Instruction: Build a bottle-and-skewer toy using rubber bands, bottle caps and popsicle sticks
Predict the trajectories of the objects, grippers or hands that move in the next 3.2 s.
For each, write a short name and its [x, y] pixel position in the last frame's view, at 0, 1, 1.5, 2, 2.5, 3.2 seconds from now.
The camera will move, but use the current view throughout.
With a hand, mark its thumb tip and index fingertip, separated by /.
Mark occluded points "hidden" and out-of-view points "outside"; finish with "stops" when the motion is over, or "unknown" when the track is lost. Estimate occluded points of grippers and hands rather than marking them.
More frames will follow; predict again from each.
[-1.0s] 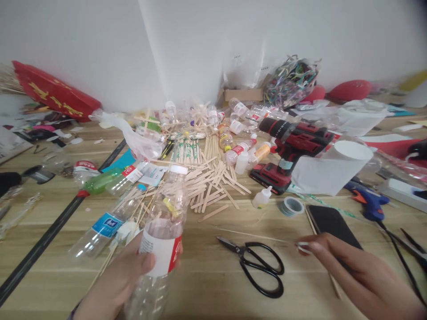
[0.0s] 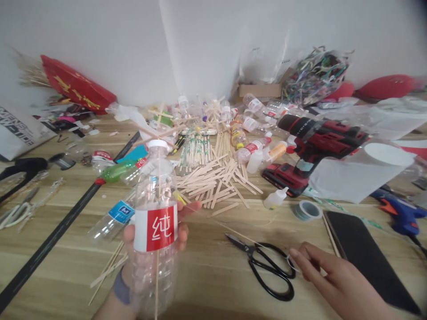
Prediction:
clear bottle toy with red-white label and skewer propeller: [156, 228] [188, 214] [191, 217] stops
white plastic pull ring on a string: [293, 262] [237, 209] stops
left hand: [129, 226]/[175, 205] [192, 219]/[197, 200] [194, 221]/[195, 200] [195, 221]/[195, 200] [198, 223]/[200, 204] [198, 221]/[198, 204]
right hand: [284, 252]/[302, 274] [231, 271]/[226, 286] [236, 262]/[233, 286] [240, 271]/[231, 284] [243, 269]/[235, 280] [245, 269]/[239, 292]

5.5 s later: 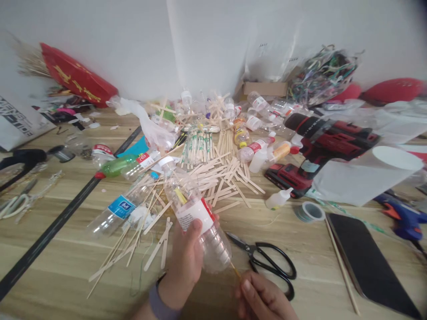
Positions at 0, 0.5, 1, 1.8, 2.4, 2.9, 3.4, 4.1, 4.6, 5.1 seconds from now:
clear bottle toy with red-white label and skewer propeller: [195, 216] [194, 215] [198, 215] [202, 239] [188, 240] [185, 243] [204, 249] [186, 241] [183, 240] [193, 240]
white plastic pull ring on a string: hidden hidden hidden [274, 242] [267, 245] [294, 253] [254, 232] [282, 242] [295, 252] [244, 254]
left hand: [199, 215]/[203, 206] [198, 209]/[198, 201] [208, 215]/[207, 203] [208, 254]/[214, 231] [189, 245]/[201, 235] [187, 246]/[197, 235] [207, 254]/[215, 241] [184, 243]/[197, 235] [179, 243]/[197, 234] [189, 244]/[205, 232]

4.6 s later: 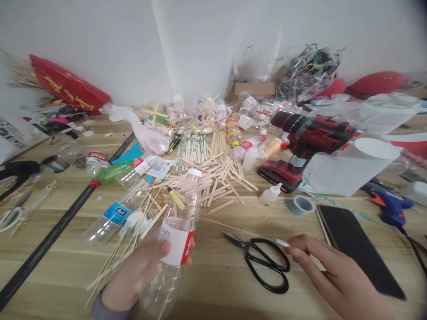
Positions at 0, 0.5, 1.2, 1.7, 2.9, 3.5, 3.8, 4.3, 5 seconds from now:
clear bottle toy with red-white label and skewer propeller: [176, 240] [185, 240] [195, 241] [175, 227] [175, 229] [192, 237] [191, 236] [168, 223] [178, 230]
white plastic pull ring on a string: [283, 244] [234, 249] [225, 231] [260, 231] hidden [236, 231] [248, 237] [326, 247] [321, 236]
left hand: [171, 244]/[190, 234] [179, 244]/[197, 231] [195, 242]/[211, 238] [172, 226]/[187, 221] [171, 226]/[186, 219] [189, 237]/[203, 235] [187, 236]/[201, 232] [163, 224]/[178, 220] [173, 229]/[187, 226]
right hand: [290, 248]/[292, 262] [237, 250]/[244, 267] [224, 235]/[232, 257] [262, 230]/[264, 253] unknown

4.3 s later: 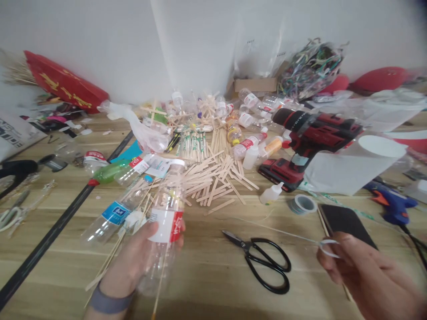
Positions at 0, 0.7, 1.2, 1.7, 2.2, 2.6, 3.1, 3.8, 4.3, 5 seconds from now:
clear bottle toy with red-white label and skewer propeller: [167, 224] [177, 231] [180, 226] [190, 233] [193, 233] [179, 203] [175, 206] stops
white plastic pull ring on a string: [330, 248] [325, 238] [254, 242] [249, 221] [249, 221] [249, 221] [249, 221] [249, 221] hidden hidden
left hand: [162, 225]/[178, 220] [172, 230]/[187, 226] [177, 226]/[192, 210] [188, 236]/[205, 221] [187, 230]/[207, 225] [187, 202]/[188, 196] [179, 205]/[183, 196] [182, 206]/[186, 196] [180, 207]/[183, 195] [178, 207]/[181, 194]
right hand: [333, 233]/[326, 263] [333, 226]/[326, 251] [248, 239]/[252, 241] [221, 228]/[214, 239] [216, 238]/[211, 255] [203, 274]/[209, 270] [216, 266]/[214, 276] [220, 262]/[219, 285] [221, 264]/[218, 277] [221, 268]/[222, 283]

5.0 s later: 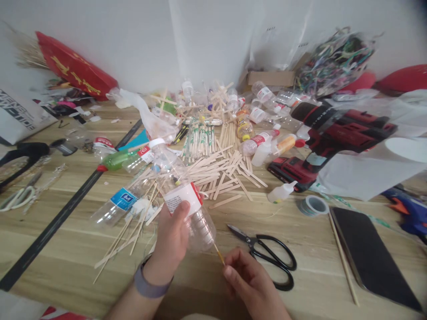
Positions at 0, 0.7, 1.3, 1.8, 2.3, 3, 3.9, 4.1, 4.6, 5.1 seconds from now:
clear bottle toy with red-white label and skewer propeller: [183, 198] [182, 198] [183, 198] [205, 213] [190, 216] [186, 221] [198, 229] [194, 229] [176, 222] [183, 219]
white plastic pull ring on a string: hidden hidden hidden [232, 197] [284, 227] [288, 219] [237, 219] [248, 220] [337, 230] [300, 222]
left hand: [188, 197]/[190, 185] [184, 196]/[186, 185] [187, 196]/[189, 187] [210, 211]/[215, 204] [192, 225]/[201, 213] [192, 223]/[196, 213] [202, 236]/[209, 222] [198, 232]/[204, 224] [176, 222]/[185, 213] [185, 217]/[193, 210]
right hand: [226, 260]/[225, 274] [224, 263]/[225, 277] [226, 259]/[222, 285] [228, 196]/[229, 203] [293, 224]/[291, 248] [301, 214]/[295, 237] [244, 213]/[247, 238] [256, 213]/[257, 240] [348, 219]/[343, 244] [305, 212]/[299, 237]

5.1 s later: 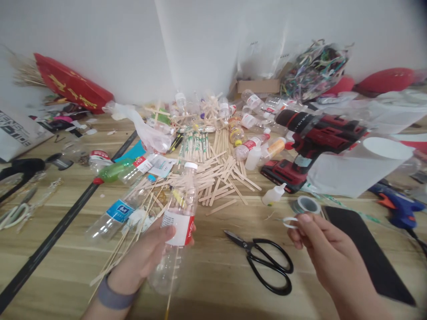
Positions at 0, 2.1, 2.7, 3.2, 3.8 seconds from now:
clear bottle toy with red-white label and skewer propeller: [178, 228] [166, 232] [189, 233] [199, 240] [195, 233]
white plastic pull ring on a string: [292, 223] [383, 244] [262, 222] [232, 218] [228, 223]
left hand: [179, 225]/[188, 218] [162, 229]/[175, 222] [184, 234]/[198, 223] [203, 246]/[218, 242] [190, 235]/[214, 222]
right hand: [294, 213]/[291, 238] [384, 225]/[391, 258] [266, 218]/[265, 239] [223, 225]/[227, 223] [218, 239]/[219, 224]

